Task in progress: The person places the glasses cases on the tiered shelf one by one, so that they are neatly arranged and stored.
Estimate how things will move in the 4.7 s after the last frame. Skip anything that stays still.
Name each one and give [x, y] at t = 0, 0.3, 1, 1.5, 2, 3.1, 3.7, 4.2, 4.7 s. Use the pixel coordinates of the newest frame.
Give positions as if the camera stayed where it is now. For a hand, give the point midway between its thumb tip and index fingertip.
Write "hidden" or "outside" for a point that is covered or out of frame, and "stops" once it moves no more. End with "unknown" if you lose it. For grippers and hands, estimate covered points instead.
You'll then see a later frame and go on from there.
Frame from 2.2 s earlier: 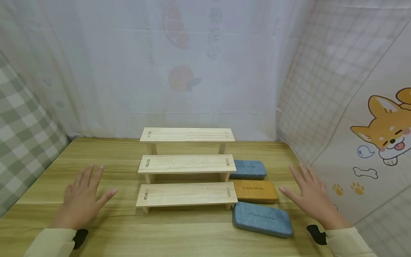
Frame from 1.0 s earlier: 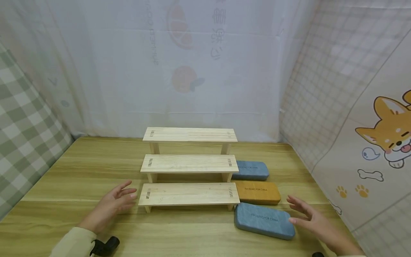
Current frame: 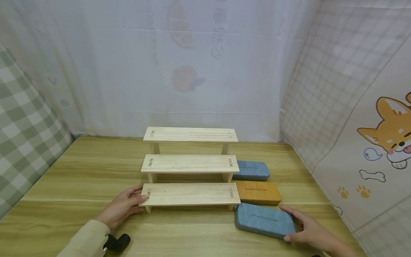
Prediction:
blue glasses case: [265, 221] [265, 220] [269, 222] [276, 216] [274, 192] [244, 151] [222, 135] [210, 129] [203, 129]
right hand: [287, 221] [286, 222] [291, 224] [301, 217] [297, 193] [265, 151] [243, 134] [230, 126] [223, 125]

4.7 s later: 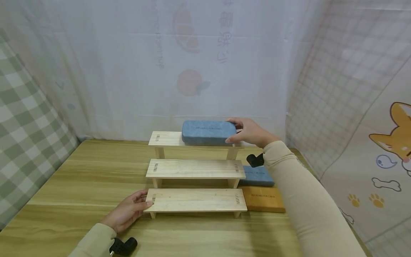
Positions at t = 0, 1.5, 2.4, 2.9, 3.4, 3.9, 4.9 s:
right hand: [229, 130] [225, 131] [259, 129] [280, 149] [285, 167] [288, 184] [283, 199]

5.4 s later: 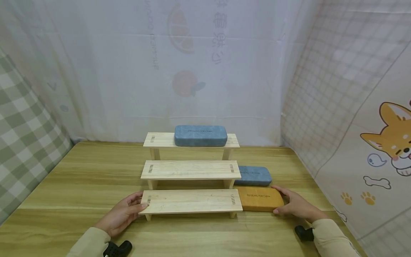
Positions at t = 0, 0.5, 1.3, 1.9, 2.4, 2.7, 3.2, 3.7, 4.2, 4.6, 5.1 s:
orange glasses case: [259, 198] [259, 198] [273, 197] [279, 189] [271, 181] [263, 178] [247, 173] [230, 169] [217, 167] [209, 165] [203, 165]
right hand: [277, 200] [279, 199] [295, 200] [301, 194] [293, 186] [286, 181] [268, 177] [253, 171] [240, 167] [232, 165] [225, 165]

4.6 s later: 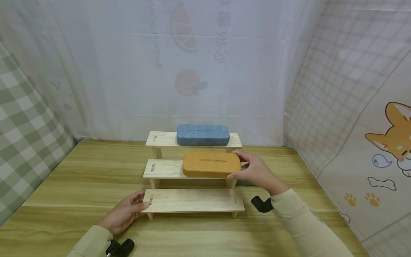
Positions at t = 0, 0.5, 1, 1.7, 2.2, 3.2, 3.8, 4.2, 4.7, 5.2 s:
orange glasses case: [211, 165] [205, 165] [203, 165] stops
right hand: [234, 165] [227, 165] [225, 163] [223, 163] [224, 164] [226, 164] [247, 165] [257, 165] [265, 167] [268, 170]

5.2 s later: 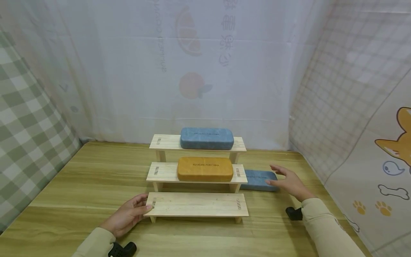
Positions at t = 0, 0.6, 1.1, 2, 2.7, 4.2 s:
blue glasses case: [257, 180] [257, 180] [257, 180] [258, 180] [263, 177] [282, 182]
right hand: [273, 174] [273, 179] [274, 180] [272, 181] [280, 179] [303, 186]

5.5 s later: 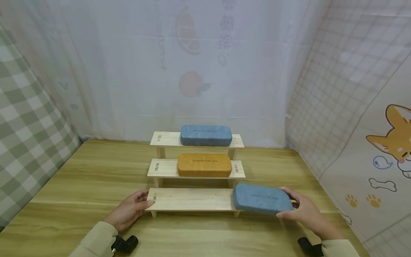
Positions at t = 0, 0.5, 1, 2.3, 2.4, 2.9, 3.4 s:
blue glasses case: [263, 199] [254, 202] [242, 202] [209, 197] [208, 196] [204, 197] [204, 197]
right hand: [283, 200] [274, 202] [262, 202] [228, 198] [227, 198] [224, 197] [223, 195]

